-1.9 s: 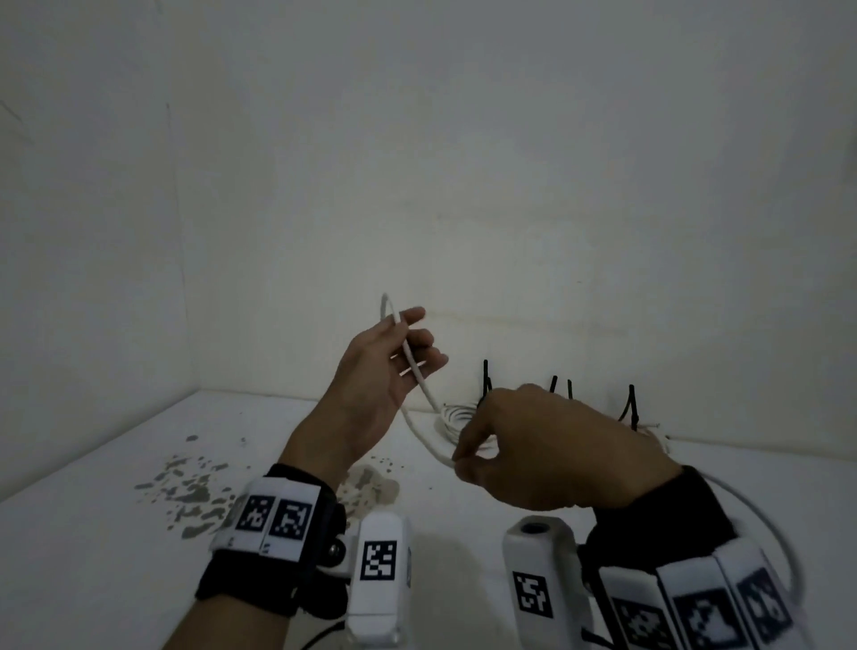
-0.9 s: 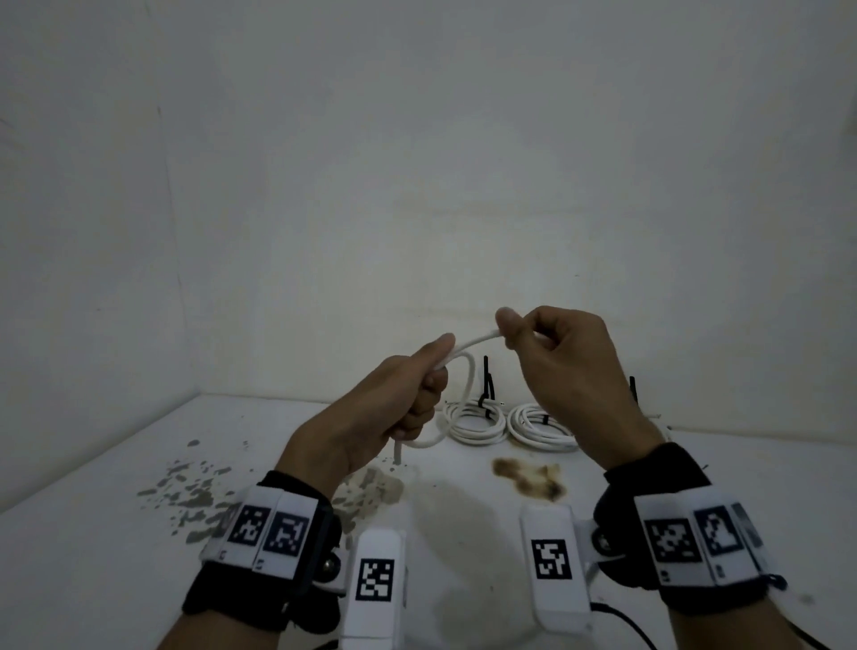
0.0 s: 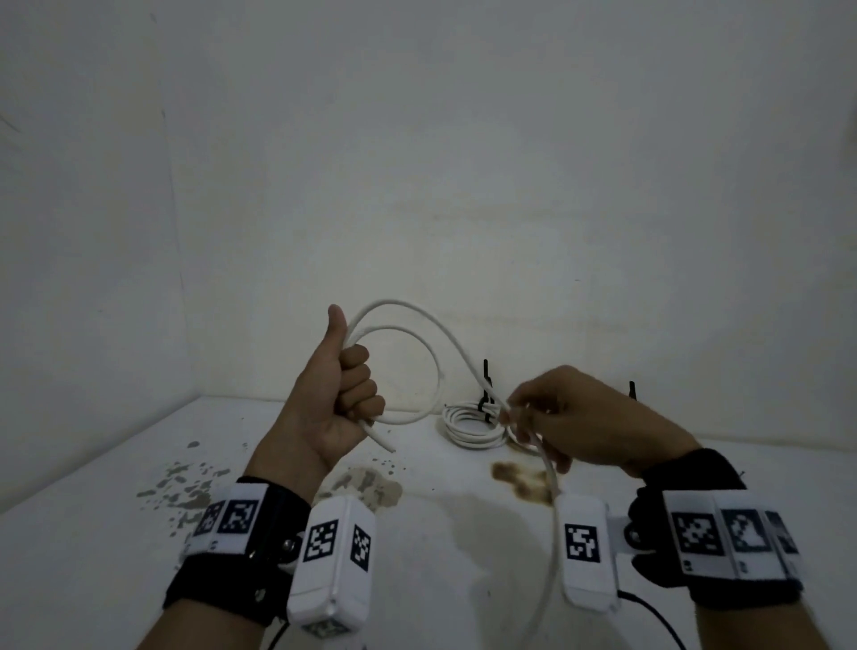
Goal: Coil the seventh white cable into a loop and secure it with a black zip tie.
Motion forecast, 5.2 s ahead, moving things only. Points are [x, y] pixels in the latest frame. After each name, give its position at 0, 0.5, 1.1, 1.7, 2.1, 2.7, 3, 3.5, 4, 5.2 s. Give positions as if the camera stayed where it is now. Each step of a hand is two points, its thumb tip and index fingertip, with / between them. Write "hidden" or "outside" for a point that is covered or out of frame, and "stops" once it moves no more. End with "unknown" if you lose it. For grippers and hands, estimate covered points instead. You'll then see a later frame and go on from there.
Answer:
white cable: [412, 355] [426, 371] [469, 389] [421, 399] [363, 396] [324, 374] [337, 376] [355, 370] [409, 450] [437, 406]
left hand: [333, 306]/[331, 370] [378, 321]/[396, 387] [435, 325]/[410, 392] [374, 355]/[337, 392] [324, 350]/[288, 384] [265, 360]/[251, 382] [283, 355]/[278, 364] [316, 341]/[319, 356] [424, 371]/[421, 403] [405, 361]/[392, 384]
right hand: [511, 405]/[505, 426] [440, 363]/[439, 362] [506, 389]/[501, 378] [536, 344]/[556, 364] [485, 343]/[538, 391] [450, 387]/[443, 394] [412, 409]/[425, 412] [367, 452]/[371, 444] [399, 390]/[427, 390] [468, 361]/[454, 391]

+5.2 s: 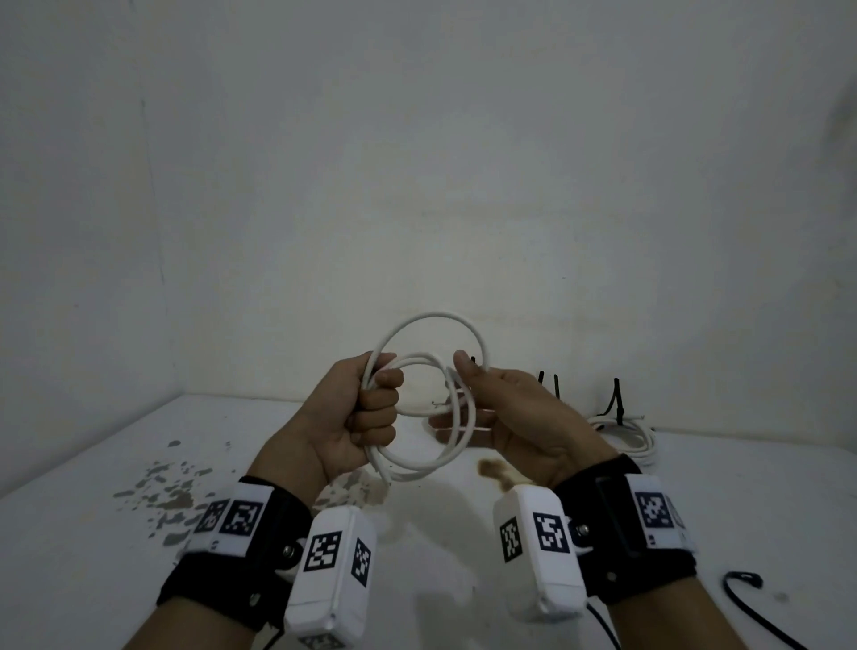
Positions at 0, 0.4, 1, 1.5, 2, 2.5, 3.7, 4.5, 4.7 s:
white cable: [423, 402] [413, 407] [407, 403] [358, 409] [363, 390] [377, 395] [389, 379] [417, 358] [392, 364]
left hand: [391, 358]/[377, 380] [370, 343]/[367, 382] [365, 331]/[360, 381] [319, 354]/[312, 389] [333, 346]/[308, 373] [339, 338]/[331, 366] [365, 325]/[364, 359] [416, 338]/[459, 367] [376, 325]/[393, 351]
right hand: [454, 357]/[440, 388] [462, 356]/[437, 401] [430, 422]/[444, 398] [450, 404]/[432, 372] [479, 377]/[456, 370] [420, 407]/[411, 412] [376, 424]/[407, 458] [419, 375]/[403, 381] [390, 407]/[370, 391]

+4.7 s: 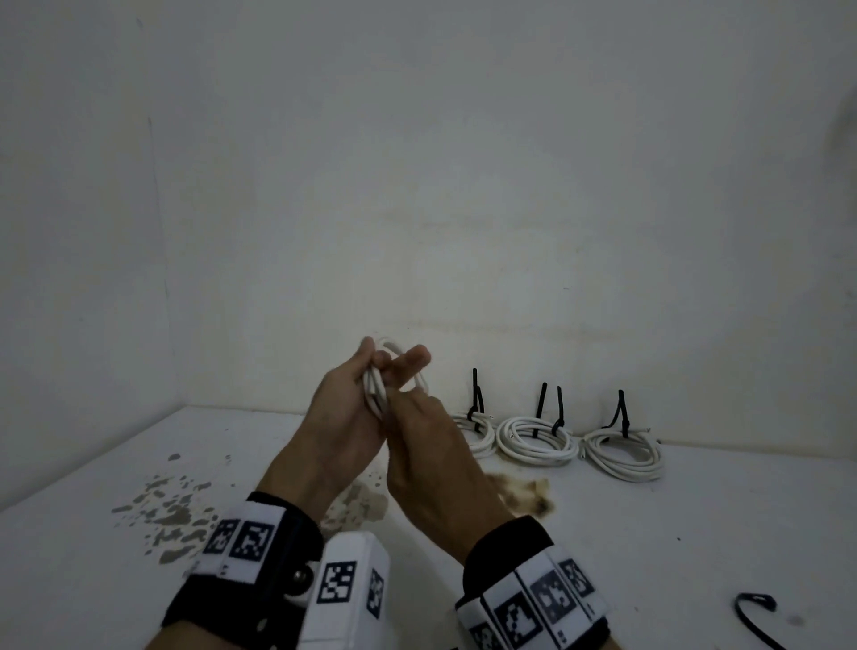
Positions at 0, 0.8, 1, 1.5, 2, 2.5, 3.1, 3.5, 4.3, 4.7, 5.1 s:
white cable: [391, 378] [440, 456] [442, 459] [432, 447] [428, 465] [432, 454] [430, 439] [426, 436] [436, 476] [495, 505] [637, 539]
black zip tie: [745, 618] [745, 618] [745, 618] [745, 618] [745, 618] [745, 618] [745, 618] [745, 618] [745, 618] [745, 618] outside
left hand: [375, 339]/[391, 365] [423, 363]/[419, 419] [431, 363]/[415, 425] [403, 341]/[409, 412] [420, 374]/[427, 428] [419, 374]/[436, 417] [412, 381]/[385, 407] [399, 382]/[383, 404] [422, 417]/[415, 441] [482, 423]/[481, 469] [620, 442]/[622, 495]
right hand: [389, 422]/[368, 405] [445, 386]/[447, 416] [444, 383]/[447, 418] [441, 370]/[438, 404] [422, 387]/[418, 407] [437, 377]/[436, 401] [436, 370]/[441, 397] [442, 375]/[451, 403] [442, 409]/[445, 432] [602, 465]/[616, 502] [739, 634]/[769, 625]

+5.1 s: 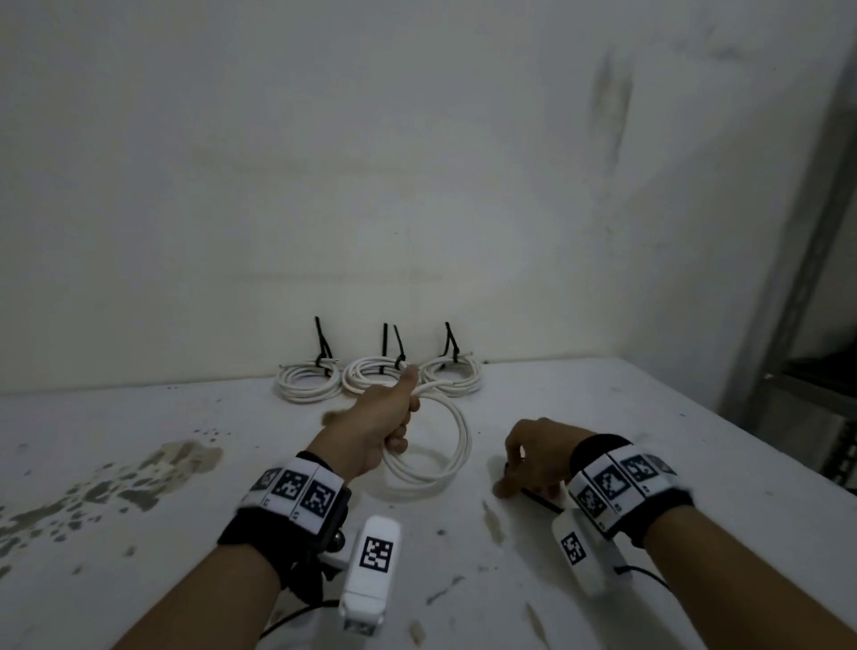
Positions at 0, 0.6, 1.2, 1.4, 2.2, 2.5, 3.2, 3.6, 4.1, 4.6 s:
white cable: [427, 437] [428, 447] [341, 438] [292, 419] [218, 400] [232, 406] [217, 412] [207, 415] [205, 387] [211, 382]
black zip tie: [538, 499] [451, 395] [313, 376] [245, 355] [164, 334] [193, 341] [195, 343] [194, 364] [199, 363] [203, 365]
left hand: [417, 363]/[416, 406] [416, 383]/[415, 414] [324, 371]/[340, 397] [270, 358]/[277, 381] [198, 334]/[216, 331] [229, 344]/[247, 341] [227, 352]/[241, 346] [218, 362]/[236, 359] [220, 361]/[236, 362] [225, 367]/[239, 384]
right hand: [499, 488]/[522, 477] [440, 403]/[453, 403] [345, 391]/[342, 394] [295, 370]/[298, 377] [218, 329]/[233, 343] [256, 320]/[254, 324] [251, 329]/[242, 308] [244, 351]/[239, 339] [260, 346]/[249, 337] [264, 347]/[248, 341]

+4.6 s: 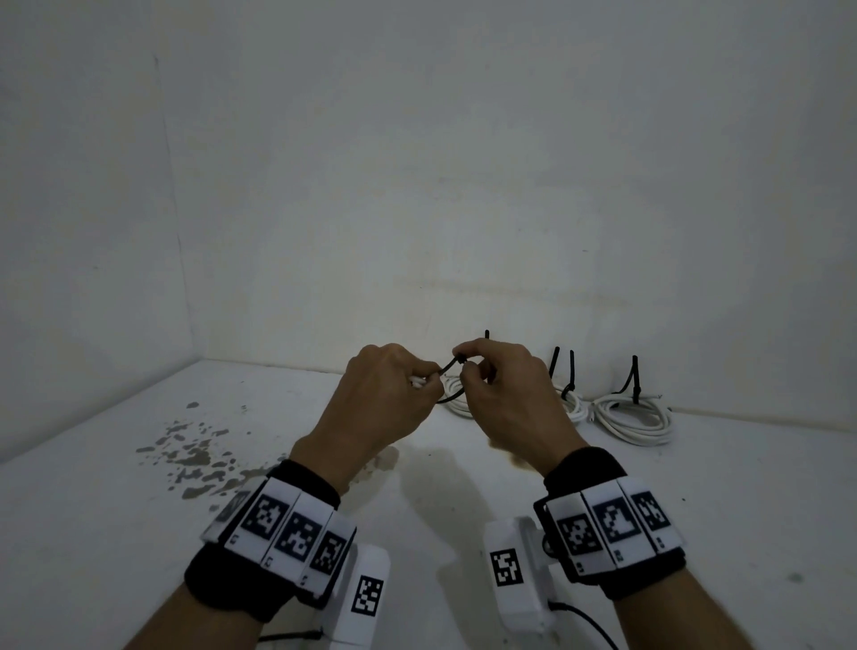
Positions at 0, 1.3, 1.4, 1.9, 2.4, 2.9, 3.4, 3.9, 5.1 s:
white cable: [419, 385] [420, 405] [422, 405] [428, 405] [410, 400] [458, 410] [434, 411] [405, 408] [408, 390]
black zip tie: [453, 371] [456, 373] [453, 372] [459, 352] [469, 347] [480, 342] [426, 365] [404, 357] [417, 362]
left hand: [435, 372]/[442, 391] [437, 351]/[452, 369] [444, 351]/[452, 377] [442, 339]/[461, 347] [403, 324]/[412, 366] [443, 341]/[460, 379] [399, 326]/[421, 378] [376, 340]/[400, 376] [382, 388]/[379, 383]
right hand: [472, 357]/[453, 349] [466, 351]/[455, 358] [456, 353]/[450, 366] [469, 321]/[476, 337] [412, 343]/[419, 364] [497, 280]/[510, 310] [463, 303]/[468, 320] [450, 412]/[451, 413] [432, 412]/[426, 422]

